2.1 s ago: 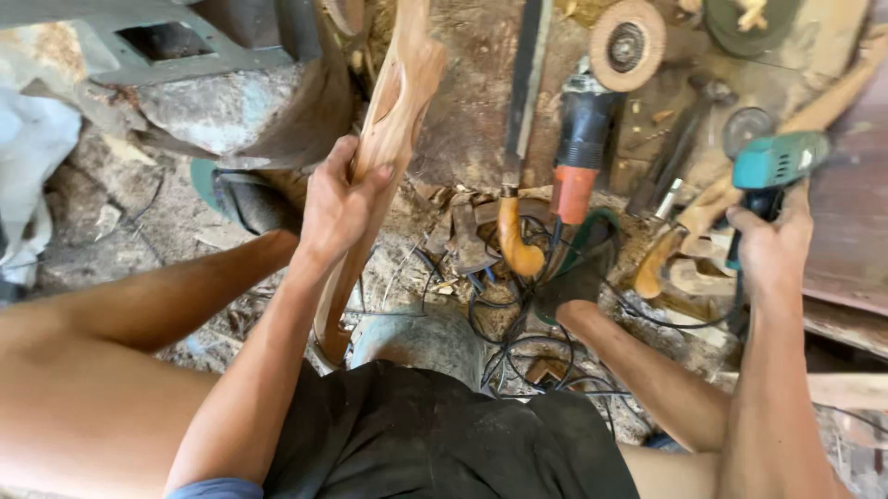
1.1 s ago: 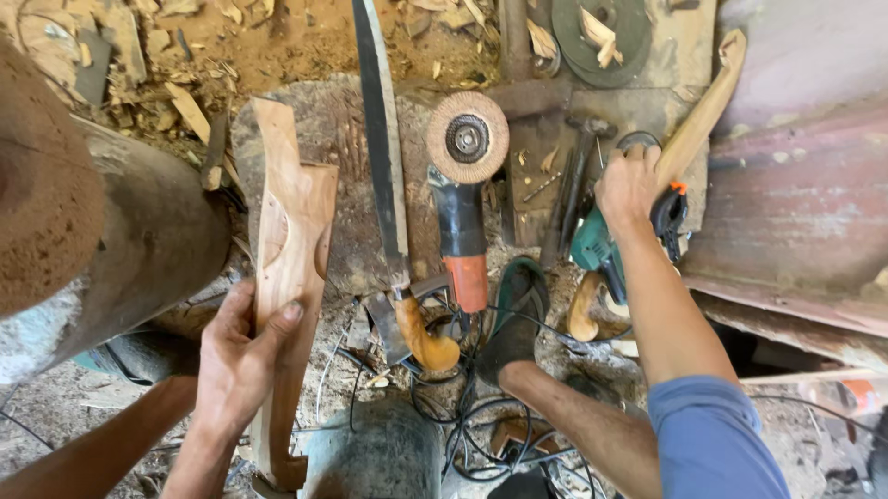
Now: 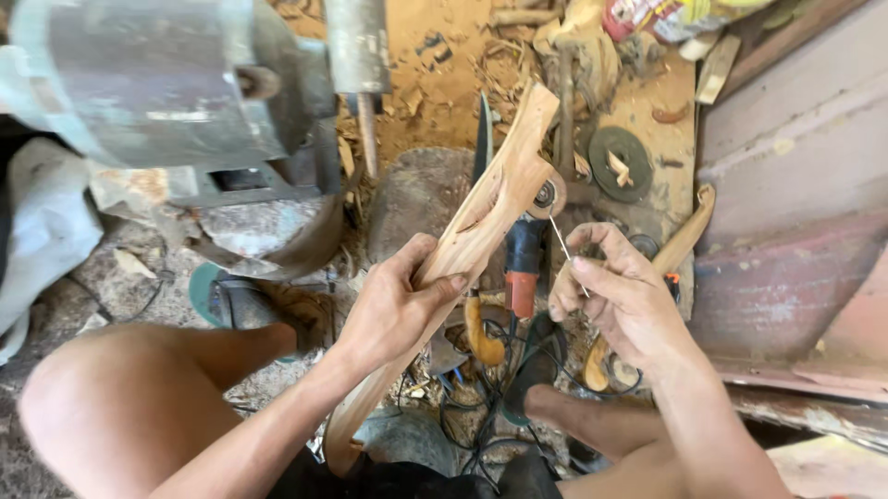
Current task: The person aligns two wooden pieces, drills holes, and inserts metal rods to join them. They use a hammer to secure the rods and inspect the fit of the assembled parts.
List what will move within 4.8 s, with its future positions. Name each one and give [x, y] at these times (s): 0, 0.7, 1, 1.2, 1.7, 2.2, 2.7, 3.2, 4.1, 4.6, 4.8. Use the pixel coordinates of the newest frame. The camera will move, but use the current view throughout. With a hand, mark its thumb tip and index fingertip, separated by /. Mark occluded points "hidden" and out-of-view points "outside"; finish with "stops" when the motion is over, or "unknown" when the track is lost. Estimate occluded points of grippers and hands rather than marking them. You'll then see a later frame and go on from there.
carved two-piece wooden sheath: [447, 270] [366, 237] [356, 220] [359, 211] stops
thin bent metal rod: [566, 252] [501, 230] [463, 250] [458, 271] [439, 292] [419, 287] [427, 286] [415, 264] [438, 200] [539, 128] [535, 121]
black and orange angle grinder: [527, 243] [527, 243] [527, 243] [527, 243] [527, 243] [523, 222] [554, 201] stops
machete with curved wooden handle: [481, 173] [481, 173] [481, 173] [481, 173] [481, 173] [481, 173] [481, 173] [481, 173] [455, 187] [548, 150] [628, 156]
small hammer with dark handle: [580, 216] [580, 216] [580, 216] [580, 216] [580, 216] [580, 216] [580, 216] [580, 216] [632, 211] [537, 227] [620, 222]
left hand: [455, 280]/[447, 258] [371, 211]/[345, 190] [361, 196]/[341, 174] [369, 193]/[354, 174] [422, 299]/[430, 303] [404, 300]/[412, 290] [411, 300]/[418, 292] [408, 278]/[415, 272] [451, 216]/[426, 214] [541, 144]/[539, 152] [540, 128]/[530, 133]
right hand: [577, 262]/[567, 252] [502, 242]/[499, 238] [481, 274]/[474, 269] [481, 289]/[475, 282] [494, 260]/[517, 239] [504, 255]/[525, 245] [527, 216]/[548, 226] [559, 222]/[577, 224] [612, 197]/[619, 201] [526, 228]/[529, 216] [590, 222]/[599, 219]

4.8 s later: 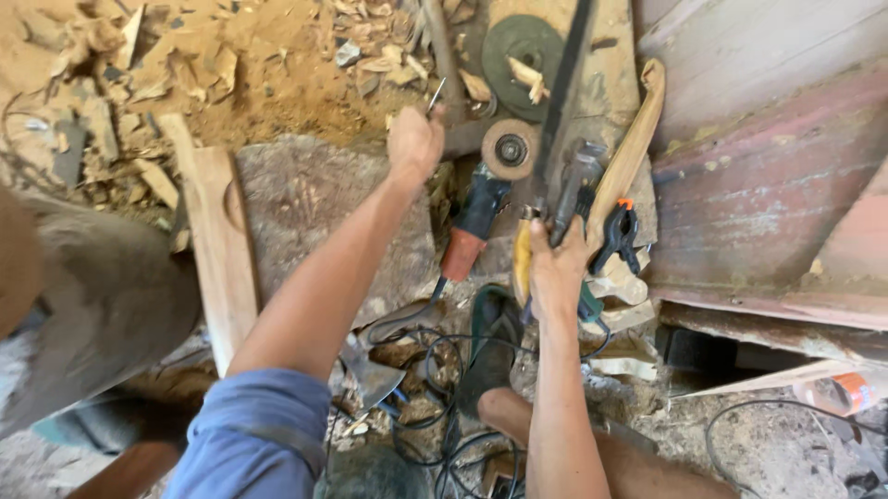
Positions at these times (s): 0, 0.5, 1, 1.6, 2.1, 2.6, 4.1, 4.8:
thin bent metal rod: [436, 94] [483, 98] [396, 76] [386, 227] [367, 337] [361, 302] stops
machete with curved wooden handle: [551, 139] [564, 162] [534, 155] stops
small hammer with dark handle: [569, 205] [573, 205] [572, 221] [564, 263] [482, 373] [394, 384] [365, 356] [372, 346]
sledgehammer with wooden handle: [447, 76] [448, 73] [363, 84] [348, 175] [355, 209] stops
left hand: [445, 103]/[437, 108] [479, 108]/[475, 100] [407, 98]/[404, 112] [373, 246]/[362, 226] [370, 348]/[378, 351] [363, 319]/[366, 313] [356, 324]/[368, 321] [360, 325]/[369, 326]
right hand: [529, 221]/[541, 211] [543, 230]/[548, 234] [545, 232]/[578, 219] [541, 242]/[548, 238] [467, 340]/[475, 348] [392, 357]/[406, 360] [368, 340]/[389, 336] [378, 333]/[398, 333]

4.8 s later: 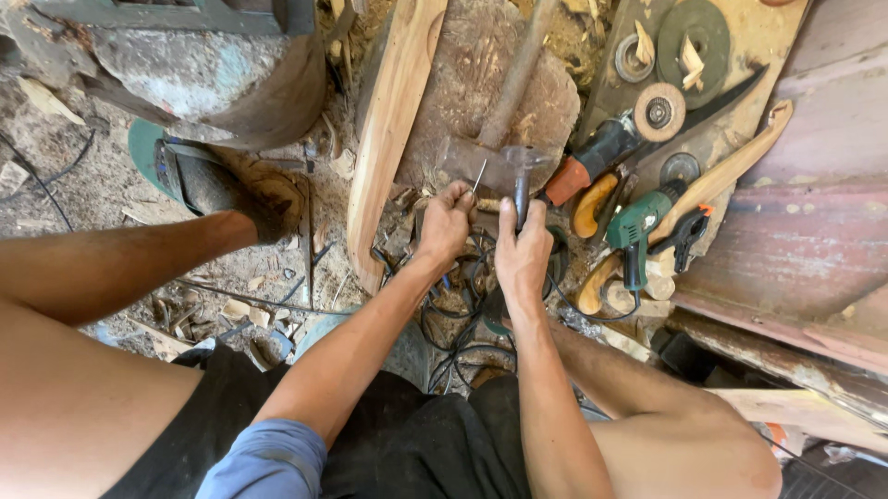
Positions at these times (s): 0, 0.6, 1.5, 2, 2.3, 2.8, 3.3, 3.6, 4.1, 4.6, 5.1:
carved two-piece wooden sheath: [388, 128] [388, 128] [388, 128] [388, 128] [390, 134] [403, 119] [467, 150] [466, 166] [476, 172] [473, 201] [479, 225]
thin bent metal rod: [479, 176] [479, 179] [474, 183] [508, 187] [448, 202] [457, 178] [523, 143] [510, 159] [513, 168] [512, 204] [518, 229]
small hammer with dark handle: [520, 202] [510, 213] [542, 158] [534, 158] stops
left hand: [469, 199]/[476, 205] [470, 197]/[479, 203] [465, 197]/[468, 196] [417, 212]/[416, 196] [378, 168]/[336, 148] [413, 117]/[383, 81] [477, 194]/[496, 113] [476, 225]/[495, 152] [478, 224]/[493, 157] [447, 247]/[467, 205] [477, 244]/[488, 193]
right hand: [506, 204]/[515, 216] [498, 211]/[508, 221] [538, 171]/[547, 157] [499, 210]/[495, 215] [459, 213]/[457, 220] [470, 187]/[472, 194] [533, 163]/[537, 158] [524, 184]/[529, 179] [523, 198]/[532, 187] [514, 228]/[517, 229] [536, 245]/[527, 253]

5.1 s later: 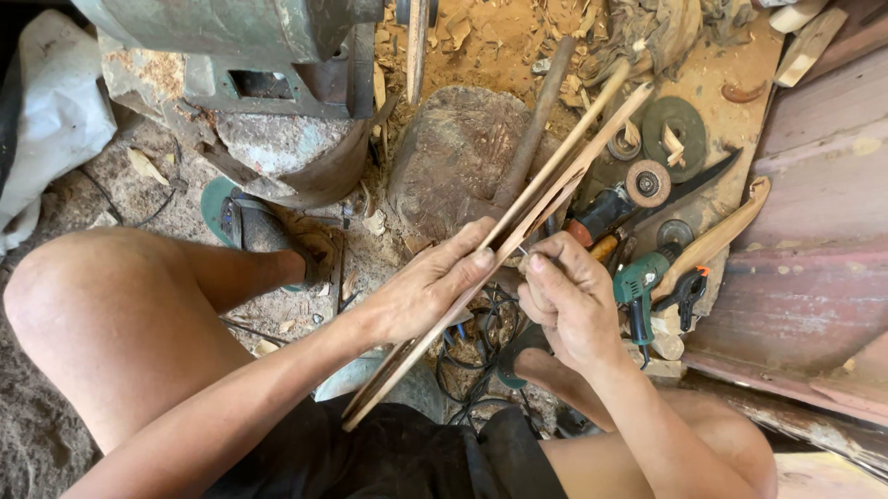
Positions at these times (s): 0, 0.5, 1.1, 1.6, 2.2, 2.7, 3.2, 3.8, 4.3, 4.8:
carved two-piece wooden sheath: [493, 252] [489, 285] [489, 294] [502, 279] [498, 281] [493, 287] [491, 295] [500, 289] stops
thin bent metal rod: [523, 252] [521, 287] [520, 295] [519, 272] [508, 270] [508, 272] [504, 278] [508, 290] [512, 299] [509, 300]
left hand: [491, 257]/[499, 226] [481, 289]/[498, 261] [482, 299]/[499, 281] [484, 288]/[506, 271] [487, 284]/[503, 261] [498, 308]/[500, 255] [467, 325]/[480, 288] [494, 326]/[489, 266] [484, 318]/[485, 283] [483, 323]/[478, 292]
right hand: [538, 265]/[531, 272] [528, 297]/[530, 290] [533, 307]/[532, 303] [534, 293]/[523, 296] [520, 289]/[513, 294] [516, 292]/[517, 292] [516, 294]/[509, 298] [531, 299]/[514, 301] [515, 305]/[525, 315] [512, 311]/[524, 321]

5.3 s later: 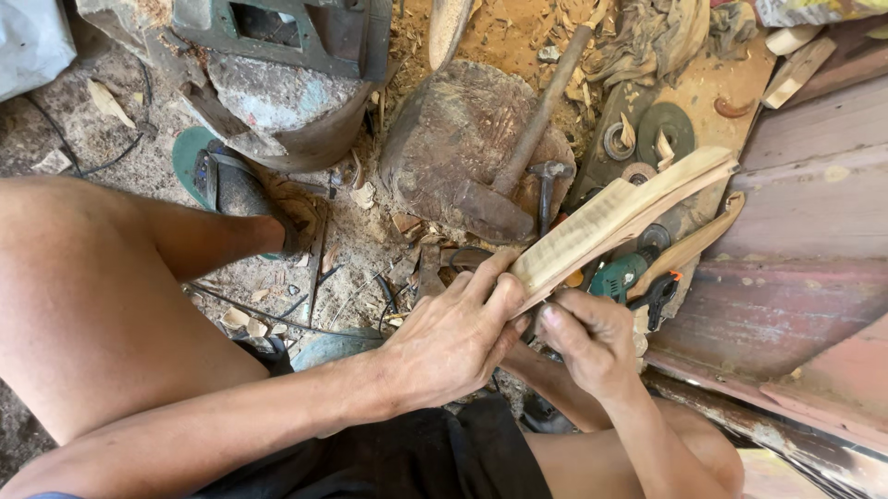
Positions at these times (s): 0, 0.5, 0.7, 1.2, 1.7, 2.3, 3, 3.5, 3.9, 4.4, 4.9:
carved two-piece wooden sheath: [520, 284] [516, 276] [514, 225] [441, 164] [470, 196] [437, 180] [429, 180] [450, 184] [452, 192] [440, 203] [426, 227]
thin bent metal rod: [538, 292] [544, 291] [560, 262] [522, 221] [449, 190] [445, 177] [461, 174] [494, 189] [511, 207] [510, 215] [451, 229]
blue-handled cutting pliers: hidden hidden hidden hidden [445, 310] [429, 317] [539, 262] [506, 263] [495, 263] [489, 272] [465, 280]
left hand: [517, 325]/[511, 284] [516, 309]/[509, 269] [514, 264]/[508, 218] [467, 174]/[466, 163] [403, 181]/[419, 182] [387, 165]/[405, 161] [403, 168]/[404, 156] [428, 179]/[425, 163] [442, 192]/[442, 179] [446, 209]/[449, 206] [452, 315]/[415, 292]
right hand: [549, 313]/[550, 330] [561, 316]/[543, 317] [575, 311]/[544, 237] [517, 281]/[541, 195] [460, 331]/[473, 304] [435, 326]/[446, 319] [517, 298]/[519, 319] [495, 287]/[513, 269] [495, 290]/[512, 263] [484, 292]/[502, 282] [461, 317]/[479, 296]

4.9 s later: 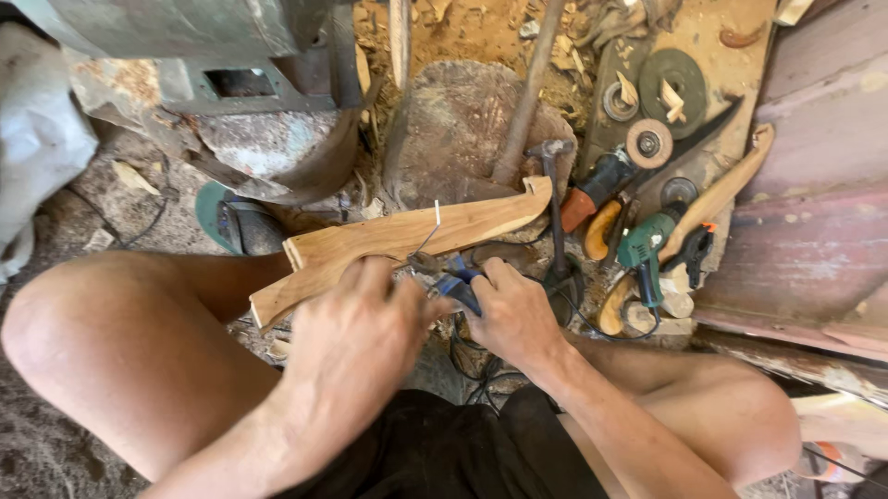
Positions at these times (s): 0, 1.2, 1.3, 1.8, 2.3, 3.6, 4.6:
carved two-piece wooden sheath: [402, 238] [553, 230] [568, 237] [537, 242] [517, 241] [562, 186] [538, 175]
thin bent metal rod: [427, 236] [394, 271] [404, 268] [462, 214] [541, 220] [445, 167] [446, 168]
blue-handled cutting pliers: [455, 281] [511, 333] stops
left hand: [442, 319]/[405, 302] [450, 266]/[454, 270] [463, 266]/[460, 262] [535, 206]/[523, 178] [554, 205]/[536, 182] [565, 128]/[578, 122] [567, 149]/[546, 65]
right hand: [465, 317]/[478, 295] [625, 203]/[578, 161] [627, 200]/[586, 164] [527, 221]/[518, 207] [492, 235]/[510, 212] [580, 180]/[569, 153] [490, 244]/[529, 191]

